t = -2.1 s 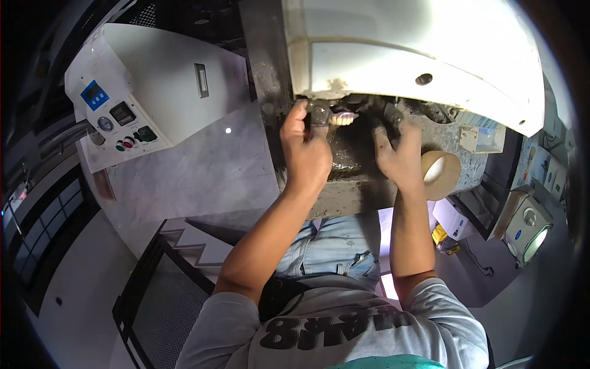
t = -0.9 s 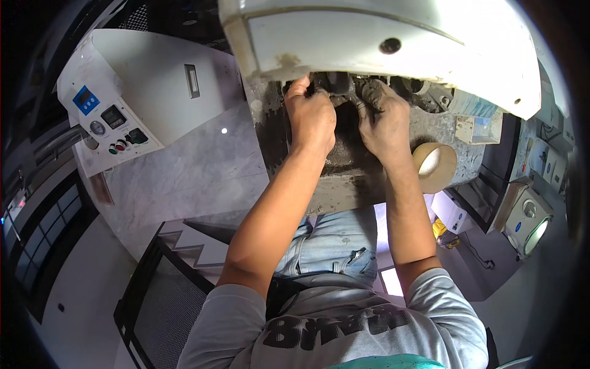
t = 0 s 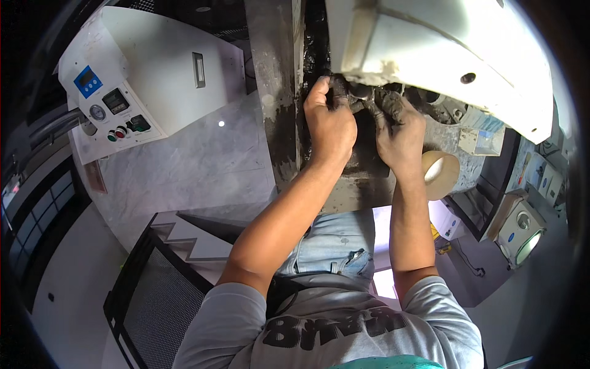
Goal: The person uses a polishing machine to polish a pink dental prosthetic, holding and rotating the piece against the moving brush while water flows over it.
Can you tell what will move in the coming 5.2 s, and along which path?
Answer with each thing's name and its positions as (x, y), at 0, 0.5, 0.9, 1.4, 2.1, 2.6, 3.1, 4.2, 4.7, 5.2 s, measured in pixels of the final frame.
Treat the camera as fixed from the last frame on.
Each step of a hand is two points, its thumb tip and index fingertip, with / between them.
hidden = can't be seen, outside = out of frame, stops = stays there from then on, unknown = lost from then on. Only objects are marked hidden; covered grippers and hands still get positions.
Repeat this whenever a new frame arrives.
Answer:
pink denture with white teeth: (360, 100) (351, 96) (354, 98) (354, 94) (344, 92) (344, 88) (350, 98) (347, 93) (338, 116) (329, 111)
left hand: (339, 95)/(338, 75) (331, 88)/(332, 73) (338, 93)/(339, 81) (347, 102)/(346, 84) (333, 96)/(335, 80) (329, 91)/(333, 74) (332, 89)/(338, 84) (337, 96)/(338, 81) (316, 107)/(322, 103) (307, 105)/(309, 96)
right hand: (375, 108)/(372, 93) (371, 109)/(369, 97) (377, 109)/(373, 95) (379, 112)/(373, 95) (369, 107)/(369, 93) (364, 106)/(364, 92) (369, 111)/(366, 96) (366, 104)/(367, 92) (360, 112)/(369, 88) (334, 170)/(337, 153)

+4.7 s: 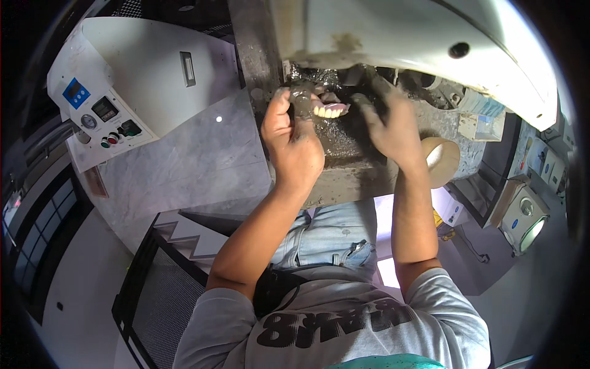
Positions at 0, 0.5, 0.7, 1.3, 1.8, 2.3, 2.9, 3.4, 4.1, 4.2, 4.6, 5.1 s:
pink denture with white teeth: (330, 108) (320, 103) (324, 102) (339, 85) (342, 84) (344, 85) (347, 84) (338, 82) stops
left hand: (306, 100)/(312, 96) (298, 99)/(299, 89) (302, 97)/(307, 89) (324, 77)/(328, 63) (325, 84)/(327, 71) (325, 90)/(329, 77) (337, 96)/(332, 78) (318, 79)/(329, 67) (317, 68)/(325, 70) (318, 71)/(329, 72) (318, 74)/(328, 68) (320, 72)/(332, 67)
right hand: (354, 102)/(362, 77) (331, 163)/(333, 145) (360, 152)/(351, 144) (364, 93)/(357, 76) (366, 95)/(360, 79) (369, 102)/(365, 82) (369, 90)/(363, 74) (358, 97)/(356, 79) (360, 98)/(356, 79) (358, 100)/(355, 81) (358, 91)/(356, 75) (356, 95)/(356, 79)

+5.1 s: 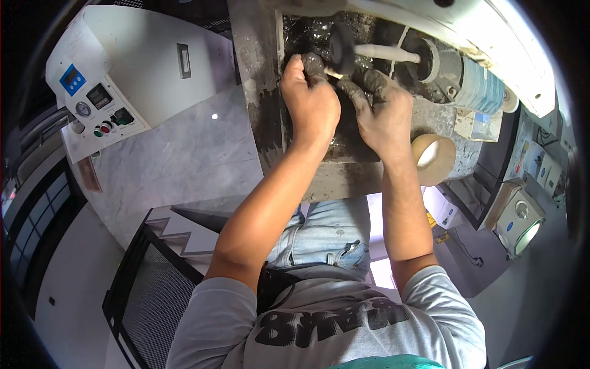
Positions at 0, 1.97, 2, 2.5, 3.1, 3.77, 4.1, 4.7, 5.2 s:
pink denture with white teeth: (335, 74) (338, 79) (336, 79) (337, 75) (334, 76) (338, 75) (335, 77) (338, 76) (350, 104)
left hand: (317, 65)/(329, 60) (313, 62)/(326, 57) (312, 61)/(325, 56) (310, 61)/(323, 58) (308, 69)/(319, 58) (307, 69)/(320, 61) (315, 81)/(323, 65) (323, 84)/(321, 68) (328, 113)/(327, 94)
right hand: (353, 89)/(353, 72) (355, 90)/(352, 73) (354, 89)/(351, 72) (357, 88)/(352, 72) (353, 87)/(350, 75) (354, 88)/(350, 73) (367, 93)/(360, 78) (361, 92)/(359, 74) (376, 113)/(373, 96)

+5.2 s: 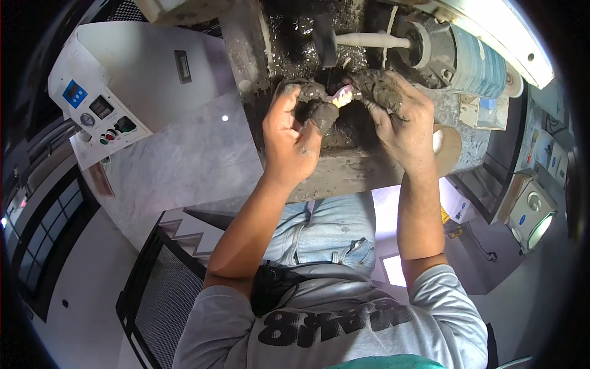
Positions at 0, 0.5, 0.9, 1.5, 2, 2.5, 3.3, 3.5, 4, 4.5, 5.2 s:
pink denture with white teeth: (342, 96) (328, 80) (325, 72) (347, 87) (338, 87) (337, 67) stops
left hand: (319, 108)/(317, 88) (308, 100)/(312, 74) (309, 88)/(312, 68) (324, 106)/(325, 87) (323, 95)/(326, 75) (319, 78)/(325, 63) (317, 76)/(322, 68) (319, 75)/(324, 68) (317, 75)/(323, 66) (315, 74)/(321, 67) (308, 80)/(319, 63)
right hand: (371, 103)/(364, 86) (357, 92)/(352, 77) (350, 84)/(343, 72) (353, 109)/(352, 88) (366, 115)/(365, 84) (358, 86)/(350, 66) (349, 85)/(345, 70) stops

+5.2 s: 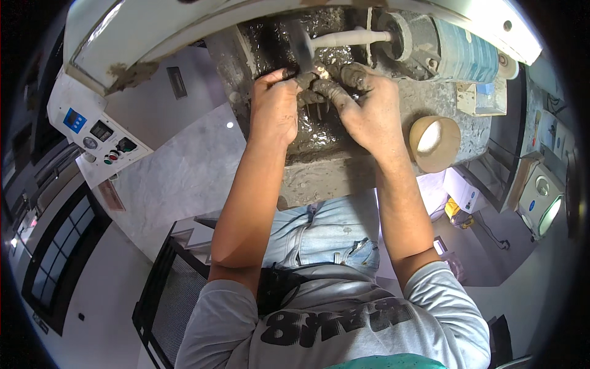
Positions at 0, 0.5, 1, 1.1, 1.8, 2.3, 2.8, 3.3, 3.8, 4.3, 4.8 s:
pink denture with white teeth: (320, 71) (322, 74) (325, 74) (319, 76) (320, 87) (318, 79) (320, 77) (322, 77) (317, 75) stops
left hand: (297, 86)/(307, 68) (308, 78)/(310, 71) (304, 84)/(309, 72) (300, 86)/(304, 75) (299, 93)/(303, 80) (304, 82)/(312, 63) (309, 79)/(313, 67) (306, 78)/(314, 67) (310, 77)/(315, 71) (305, 78)/(312, 71) (304, 77)/(310, 70)
right hand: (335, 92)/(330, 75) (336, 92)/(329, 76) (336, 93)/(329, 76) (334, 95)/(329, 77) (358, 138)/(340, 115) (345, 90)/(339, 75) (344, 91)/(334, 70) (344, 89)/(335, 72) stops

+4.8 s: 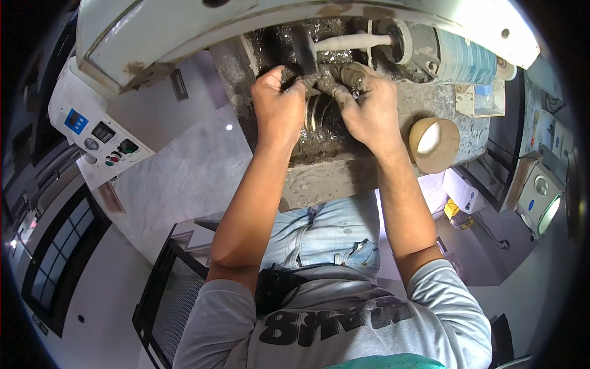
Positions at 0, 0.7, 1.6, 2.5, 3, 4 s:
right hand: (342, 91)/(333, 75) (340, 92)/(334, 77) (338, 88)/(327, 73) (329, 87)/(327, 74) (342, 89)/(332, 72) (339, 84)/(330, 70)

